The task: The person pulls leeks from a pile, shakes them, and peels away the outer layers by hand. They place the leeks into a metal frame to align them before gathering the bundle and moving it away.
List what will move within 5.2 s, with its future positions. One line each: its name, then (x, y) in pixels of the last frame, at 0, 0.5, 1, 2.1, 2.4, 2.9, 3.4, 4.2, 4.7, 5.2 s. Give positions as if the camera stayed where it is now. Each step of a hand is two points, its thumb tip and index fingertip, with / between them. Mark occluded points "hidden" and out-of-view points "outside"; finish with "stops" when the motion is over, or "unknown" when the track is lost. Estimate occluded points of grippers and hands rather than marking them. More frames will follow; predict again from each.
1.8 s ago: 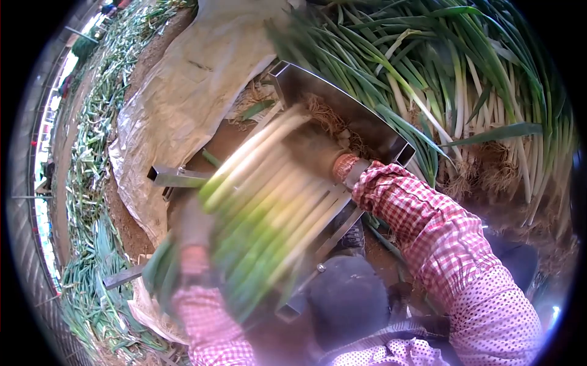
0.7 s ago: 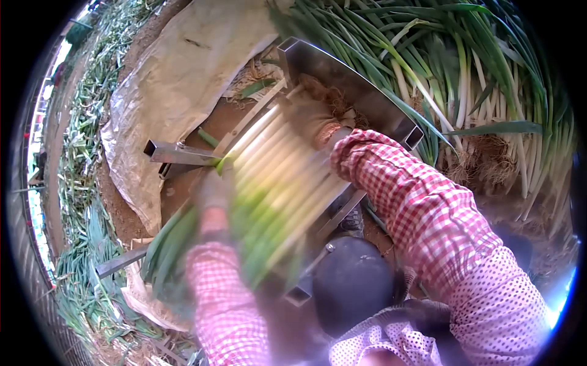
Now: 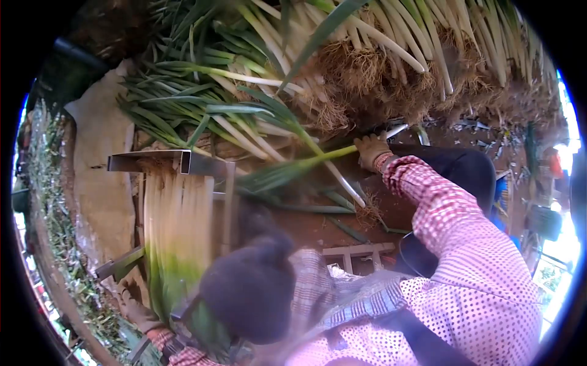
bunch of leeks: (316, 160) (380, 38) (253, 173) (227, 147) (260, 156) (239, 150) (231, 146) (299, 165) (299, 150) (531, 111)
left hand: (119, 284)/(122, 275) (400, 155)/(377, 160) (293, 187)/(294, 186) (267, 172)/(274, 171) (288, 171)/(297, 166) (278, 188)/(280, 175) (276, 181)/(276, 175) (344, 192)/(350, 194) (359, 167)/(357, 171) (328, 210)/(312, 197)
right hand: (360, 160)/(358, 143) (414, 73)/(408, 72) (304, 174)/(303, 159) (276, 158)/(282, 158) (315, 159)/(310, 166) (281, 165)/(284, 162) (299, 133)/(290, 139) (369, 226)/(346, 212) (380, 189)/(376, 169) unknown

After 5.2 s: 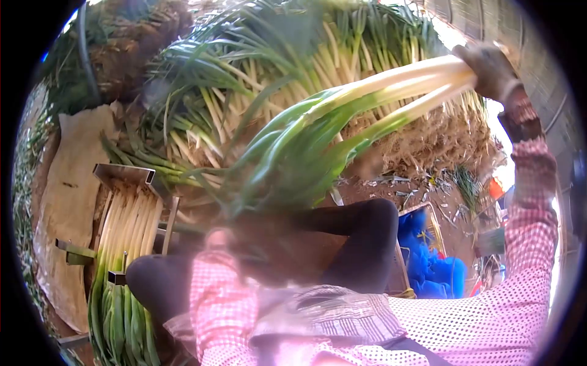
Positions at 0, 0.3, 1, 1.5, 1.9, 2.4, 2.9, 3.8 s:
bunch of leeks: (353, 114) (335, 132) hidden (102, 260) (102, 269) (120, 261) (115, 256) (115, 273)
left hand: (241, 236)/(231, 229) (325, 162)/(279, 123) unknown

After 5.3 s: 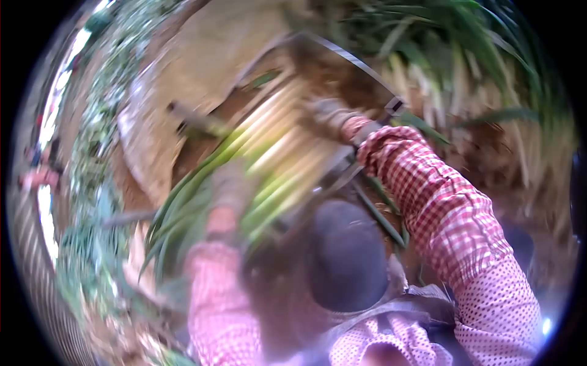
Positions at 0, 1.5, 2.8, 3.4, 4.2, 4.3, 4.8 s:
bunch of leeks: hidden hidden (468, 66) (487, 161) (238, 284) (206, 227) (294, 187)
left hand: (259, 175)/(243, 163) (159, 189)/(160, 185) (468, 123)/(466, 130) (456, 202)/(453, 195) (90, 284)/(57, 261) (153, 271)/(141, 252) (288, 205)/(274, 204)
right hand: (303, 112)/(301, 104) (317, 128)/(321, 116) (501, 97)/(502, 100) (481, 241)/(474, 232) (447, 232)/(445, 216) (357, 157)/(340, 141) (368, 130)/(364, 126)

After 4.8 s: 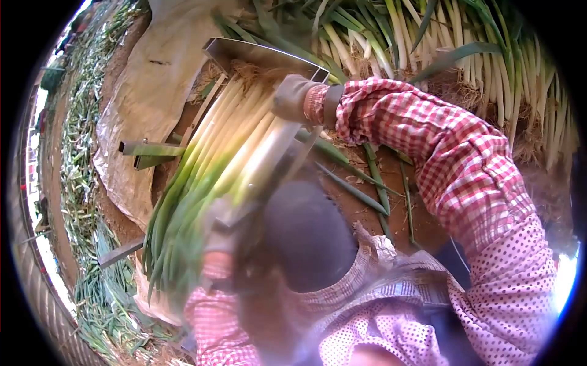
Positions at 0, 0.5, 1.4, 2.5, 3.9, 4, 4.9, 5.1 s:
bunch of leeks: hidden (333, 75) (333, 75) (342, 116) (431, 129) (497, 151) (59, 205) (196, 189)
left hand: (245, 206)/(234, 208) (246, 211)/(243, 196) (238, 246)/(210, 226) (318, 145)/(317, 147) (465, 190)/(455, 167) (498, 183)/(502, 145) (72, 317)/(58, 321) (181, 227)/(169, 216)
right hand: (301, 112)/(297, 109) (297, 126)/(295, 126) (281, 133)/(281, 131) (403, 162)/(390, 151) (490, 169)/(491, 158) (547, 163)/(549, 155) (247, 95)/(177, 43) (237, 120)/(226, 109)

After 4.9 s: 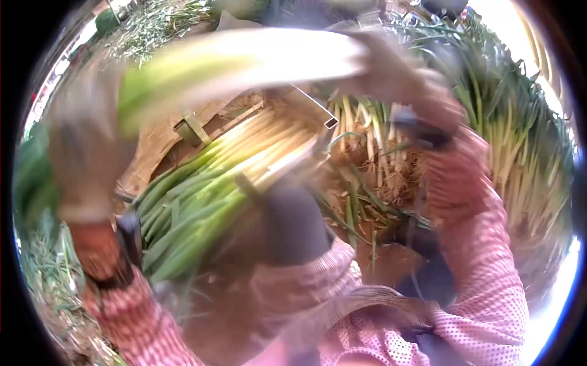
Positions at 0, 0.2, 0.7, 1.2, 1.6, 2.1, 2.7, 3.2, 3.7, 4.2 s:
bunch of leeks: (188, 73) (217, 166) (222, 176) (235, 160) (234, 163) hidden hidden hidden hidden hidden
bunch of leeks: hidden hidden hidden hidden hidden hidden (480, 143) (383, 99) (355, 147) (420, 202)
left hand: (131, 119)/(123, 103) (196, 184)/(190, 172) (205, 180)/(193, 181) (136, 221)/(131, 220) (207, 163)/(204, 167) (213, 152)/(209, 155) (465, 178)/(460, 191) (383, 164)/(380, 173) (360, 190)/(363, 198) (411, 204)/(419, 188)
right hand: (329, 88)/(313, 63) (272, 128)/(266, 120) (286, 144)/(272, 135) (281, 138)/(271, 130) (290, 141)/(289, 141) (372, 140)/(370, 135) (458, 182)/(462, 177) (469, 149)/(470, 150) (365, 197)/(365, 195) (445, 269)/(435, 257)

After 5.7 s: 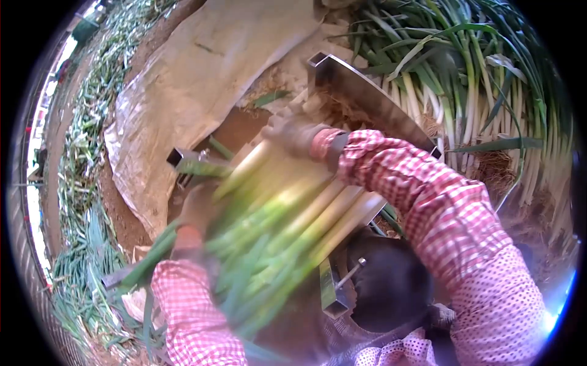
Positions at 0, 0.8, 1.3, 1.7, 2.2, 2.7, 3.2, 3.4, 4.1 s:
bunch of leeks: hidden hidden hidden hidden (481, 167) (488, 168) (510, 166) (537, 172) (521, 202)
left hand: (231, 199)/(221, 184) (167, 285)/(155, 276) (318, 306)/(287, 258) (502, 244)/(497, 234) (484, 227)/(480, 216) (485, 207)/(484, 201) (503, 219)/(499, 209) (530, 218)/(527, 206) (503, 265)/(497, 258)
right hand: (279, 138)/(270, 134) (290, 128)/(289, 124) (503, 195)/(507, 190) (509, 214)/(509, 200) (554, 165)/(554, 164) (561, 150)/(564, 151) (556, 193)/(554, 193) (551, 198)/(549, 193) (497, 218)/(492, 207)

